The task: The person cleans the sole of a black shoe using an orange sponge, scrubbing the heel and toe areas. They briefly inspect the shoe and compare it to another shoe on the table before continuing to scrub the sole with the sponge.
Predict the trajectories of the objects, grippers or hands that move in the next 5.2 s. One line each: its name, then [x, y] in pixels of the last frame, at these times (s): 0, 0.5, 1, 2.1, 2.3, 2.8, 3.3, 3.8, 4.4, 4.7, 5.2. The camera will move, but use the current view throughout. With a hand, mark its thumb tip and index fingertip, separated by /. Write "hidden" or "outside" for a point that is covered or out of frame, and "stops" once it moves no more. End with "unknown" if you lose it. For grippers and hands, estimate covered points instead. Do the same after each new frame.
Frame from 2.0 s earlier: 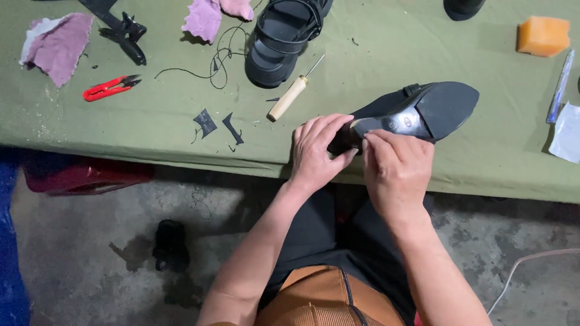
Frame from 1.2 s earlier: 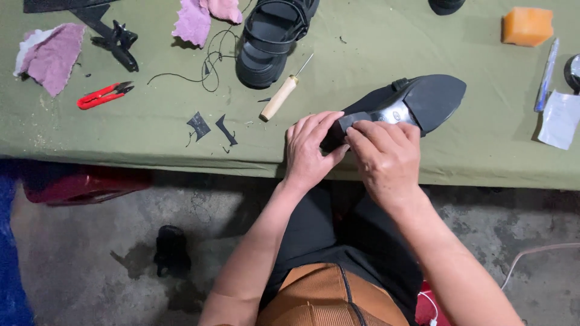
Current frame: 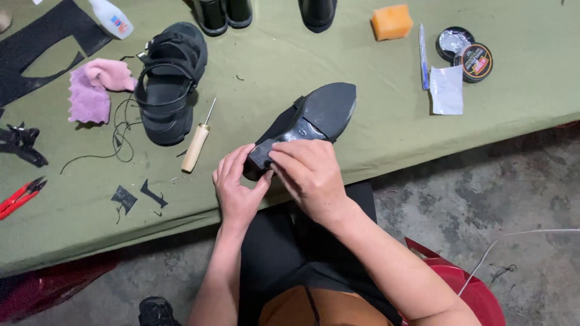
orange sponge: [391, 22] [391, 22] [387, 17] [465, 22] [459, 28] [445, 12] [382, 104] [362, 100] [358, 128] [347, 128] [312, 160]
right hand: [273, 162]/[270, 157] [409, 35]/[416, 22] [374, 33]/[398, 21] [476, 29]/[472, 21] [472, 34]/[465, 26] [454, 23]/[451, 9] [390, 105]/[391, 92] [371, 110]/[377, 92] [367, 136]/[363, 122] [353, 140]/[349, 125] [320, 169]/[315, 158]

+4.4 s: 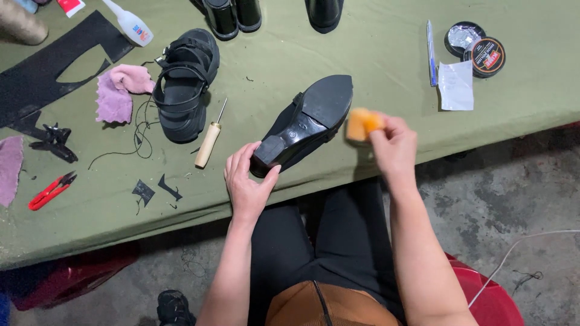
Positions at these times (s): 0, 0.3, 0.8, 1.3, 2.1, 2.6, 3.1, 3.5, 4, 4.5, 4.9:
black heeled shoe: [303, 127] [302, 126] [301, 126] [300, 127] [299, 128] [295, 134] [286, 138] [293, 143] [302, 127] [306, 125] [309, 124]
orange sponge: [363, 124] [352, 123] [318, 155] [298, 171] [339, 141] [312, 78] [284, 90] [263, 127] [336, 135] [333, 156] [312, 174]
black rubber heel piece: [269, 150] [269, 151] [270, 150] [271, 151] [275, 155] [294, 165] [288, 161] [291, 160] stops
left hand: [279, 167]/[259, 144] [278, 167]/[259, 144] [278, 167]/[257, 145] [277, 169]/[257, 146] [275, 176]/[258, 148] [288, 179]/[270, 166] [288, 177]/[265, 163] [293, 180]/[268, 162] [296, 180]/[271, 162] [299, 181]/[274, 163] [295, 186]/[274, 165]
right hand: [373, 131]/[368, 118] [359, 135]/[355, 121] [325, 163]/[320, 153] [308, 178]/[302, 168] [352, 150]/[347, 142] [331, 82]/[315, 68] [300, 84]/[282, 84] [276, 122]/[266, 119] [350, 144]/[342, 126] [343, 166]/[333, 146] [320, 185]/[313, 167]

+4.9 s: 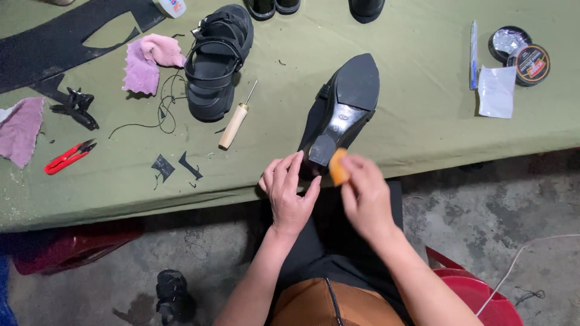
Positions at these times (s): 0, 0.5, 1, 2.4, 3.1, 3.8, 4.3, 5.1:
black heeled shoe: [342, 115] [339, 114] [334, 114] [333, 87] [345, 86] stops
orange sponge: [339, 167] [335, 180] [340, 163] [419, 131] [340, 137] [335, 102] [353, 143] [397, 132]
black rubber heel piece: [322, 150] [322, 149] [323, 149] [371, 105] [376, 106] stops
left hand: [319, 177]/[301, 153] [318, 178]/[300, 155] [321, 178]/[300, 154] [318, 119]/[330, 110] [328, 87]/[342, 83] [331, 81]/[330, 86] [324, 78]/[321, 101] [337, 92]/[348, 82]
right hand: [345, 178]/[341, 160] [343, 189]/[335, 172] [350, 172]/[340, 151] [432, 140]/[429, 122] [336, 146]/[331, 143] [334, 111]/[323, 113] [358, 149]/[349, 147] [399, 145]/[416, 123]

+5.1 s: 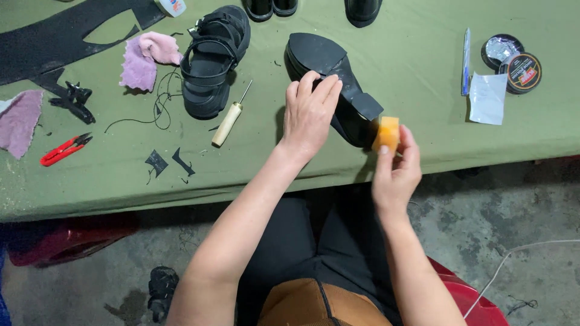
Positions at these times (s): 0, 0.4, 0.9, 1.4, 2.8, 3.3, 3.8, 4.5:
black heeled shoe: [339, 86] [335, 85] [330, 87] [311, 99] [310, 102] stops
orange sponge: [387, 134] [372, 152] [383, 128] [326, 160] [356, 94] [351, 40] [365, 50] [345, 111]
black rubber heel piece: [367, 106] [366, 107] [360, 109] [306, 134] [293, 139] stops
left hand: [330, 93]/[340, 83] [322, 109]/[331, 90] [361, 153]/[340, 121] [313, 168]/[287, 139] [306, 153]/[282, 131] stops
right hand: [388, 147]/[405, 126] [378, 166]/[383, 149] [388, 134]/[391, 116] [333, 170]/[333, 151] [370, 100]/[369, 77] [361, 52]/[364, 33] [377, 65]/[383, 43] [356, 123]/[362, 110]

